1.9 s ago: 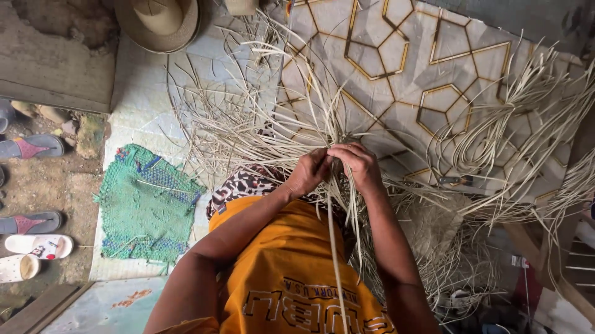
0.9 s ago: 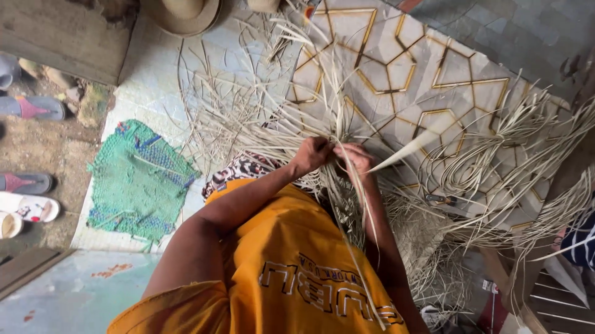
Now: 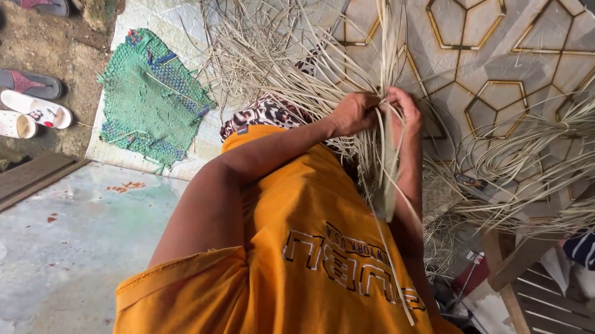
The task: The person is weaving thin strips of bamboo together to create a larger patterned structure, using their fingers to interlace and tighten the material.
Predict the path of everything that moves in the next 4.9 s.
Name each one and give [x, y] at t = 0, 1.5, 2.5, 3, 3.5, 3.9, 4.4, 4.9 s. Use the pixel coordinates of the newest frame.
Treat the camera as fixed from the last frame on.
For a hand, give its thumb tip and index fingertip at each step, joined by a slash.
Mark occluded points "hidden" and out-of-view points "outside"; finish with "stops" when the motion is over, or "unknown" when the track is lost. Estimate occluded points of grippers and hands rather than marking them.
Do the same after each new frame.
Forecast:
partly woven bamboo strip piece: [381, 100] [379, 102] [378, 102] [370, 95] [355, 105] [364, 101] [369, 100] [375, 100]
left hand: [374, 115]/[379, 114] [373, 107]/[380, 102] [378, 106]/[380, 99] [377, 89]/[379, 91] [349, 68]/[349, 73] [367, 99]/[362, 108] [369, 98]/[364, 112] [375, 104]/[375, 98]
right hand: [384, 99]/[388, 89] [383, 108]/[386, 103] [377, 122]/[366, 123] [347, 123]/[375, 102] [365, 126]/[371, 143] [371, 150]/[373, 154] [412, 119]/[415, 115] [382, 95]/[382, 89]

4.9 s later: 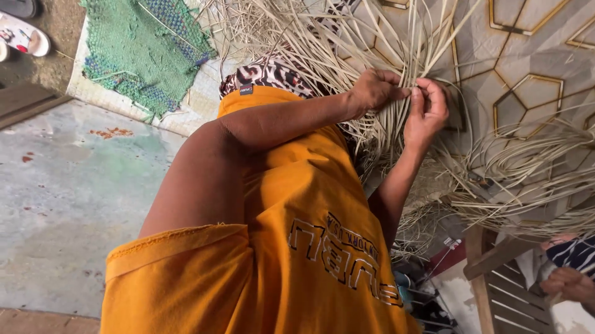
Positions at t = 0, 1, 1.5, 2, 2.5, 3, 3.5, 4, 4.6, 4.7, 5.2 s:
partly woven bamboo strip piece: [405, 91] [397, 93] [391, 92] [396, 95] [393, 97] [388, 96] [389, 104] [395, 103] [389, 100] stops
left hand: [405, 96]/[405, 88] [404, 102]/[395, 105] [404, 94]/[382, 101] [374, 147]/[384, 149] [381, 102]/[380, 106] [378, 105]/[380, 108] [382, 109]/[384, 113] [386, 109]/[387, 115] [381, 100]/[384, 101] [378, 94]/[383, 94] [385, 100]/[382, 102]
right hand: [416, 87]/[418, 80] [412, 97]/[409, 101] [384, 101]/[381, 99] [397, 108]/[392, 124] [387, 117]/[386, 125] [441, 122]/[440, 103] [399, 104]/[399, 100] [398, 102]/[401, 100] [384, 105]/[386, 108] [384, 104]/[386, 107] [386, 111]/[386, 107]

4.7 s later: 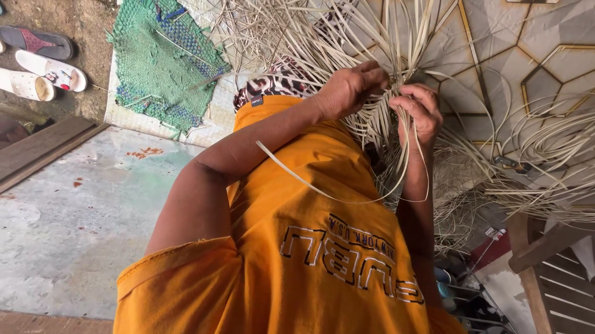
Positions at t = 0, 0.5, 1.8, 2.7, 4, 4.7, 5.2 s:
partly woven bamboo strip piece: [392, 91] [396, 89] [399, 86] [400, 83] [403, 80] [402, 81] [394, 79]
left hand: [380, 88]/[385, 87] [388, 93]/[387, 95] [390, 91]/[395, 90] [394, 88]/[393, 95] [395, 90]/[396, 86] [402, 71]/[383, 99] [399, 102]/[400, 73]
right hand: [388, 98]/[390, 100] [391, 104]/[390, 101] [403, 87]/[402, 90] [408, 81]/[406, 83] [408, 90]/[406, 90] [400, 120]/[395, 111] [372, 125]/[378, 120]

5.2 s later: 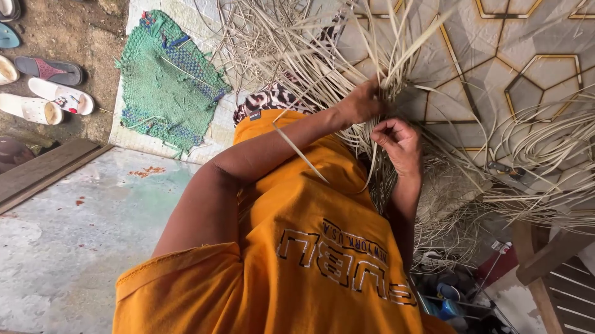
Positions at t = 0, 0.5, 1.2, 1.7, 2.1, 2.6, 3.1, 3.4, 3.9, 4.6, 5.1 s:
partly woven bamboo strip piece: [387, 91] [391, 97] [389, 100] [389, 100] [391, 99] [393, 101] [393, 100] [390, 97] [390, 96] [393, 93] [396, 93]
left hand: [392, 112]/[392, 85] [394, 101]/[391, 95] [398, 99]/[391, 99] [380, 91]/[370, 98] [386, 113]/[383, 102] [384, 103]/[385, 108] [388, 106]/[388, 112] [387, 107]/[386, 111] [386, 102]/[388, 100] [389, 101]/[391, 103] [391, 96]/[392, 100]
right hand: [368, 133]/[373, 129] [395, 112]/[395, 110] [386, 107]/[390, 106] [418, 103]/[420, 95] [391, 123]/[392, 123] [399, 112]/[409, 99] [398, 100]/[397, 99] [390, 96]/[394, 92] [390, 95]/[394, 95] [396, 100]/[395, 100] [396, 98]/[397, 100]

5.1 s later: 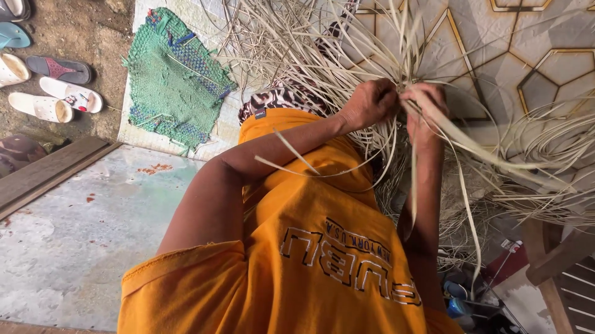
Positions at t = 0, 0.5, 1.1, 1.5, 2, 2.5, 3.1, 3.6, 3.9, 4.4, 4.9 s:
left hand: [395, 93]/[397, 98] [398, 100]/[389, 108] [399, 99]/[394, 105] [400, 96]/[394, 103] [397, 96]/[393, 104] [408, 92]/[393, 105] [408, 93]/[392, 108] [411, 98]/[393, 109] [414, 96]/[397, 107] [407, 100]/[397, 107] [398, 117]/[401, 113]
right hand: [400, 95]/[402, 98] [403, 92]/[409, 90] [403, 90]/[407, 87] [407, 85]/[404, 87] [414, 81]/[415, 79] [375, 120]/[388, 112] [465, 137]/[485, 117] [425, 83]/[423, 86] [427, 85]/[425, 90] [428, 88]/[423, 95] [381, 109]/[381, 111]

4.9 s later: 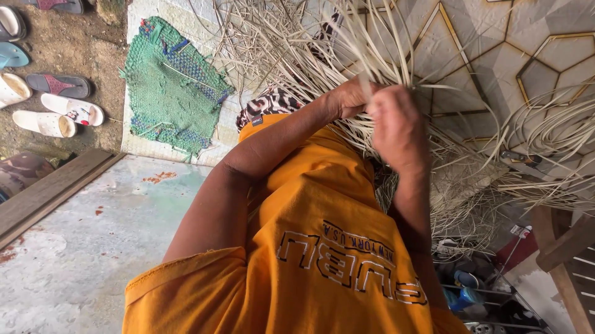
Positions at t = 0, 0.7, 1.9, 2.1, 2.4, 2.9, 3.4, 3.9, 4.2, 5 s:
partly woven bamboo strip piece: [389, 91] [396, 97] [397, 88] [401, 86] [391, 88] [383, 86] [384, 85] [387, 86] [388, 87] [393, 93]
left hand: [392, 110]/[396, 106] [394, 105]/[397, 89] [384, 109]/[390, 109] [385, 66]/[397, 59] [372, 95]/[369, 92] [363, 88]/[367, 80] [379, 87]/[379, 100] [375, 91]/[375, 94] [376, 92]/[378, 93] [383, 97]/[385, 97]
right hand: [373, 104]/[374, 106] [369, 129]/[368, 127] [388, 102]/[388, 131] [385, 105]/[387, 135] [377, 105]/[375, 128] [377, 105]/[378, 131] [362, 105]/[353, 118] [382, 111]/[376, 129] [418, 100]/[407, 96] [399, 83]/[399, 81]

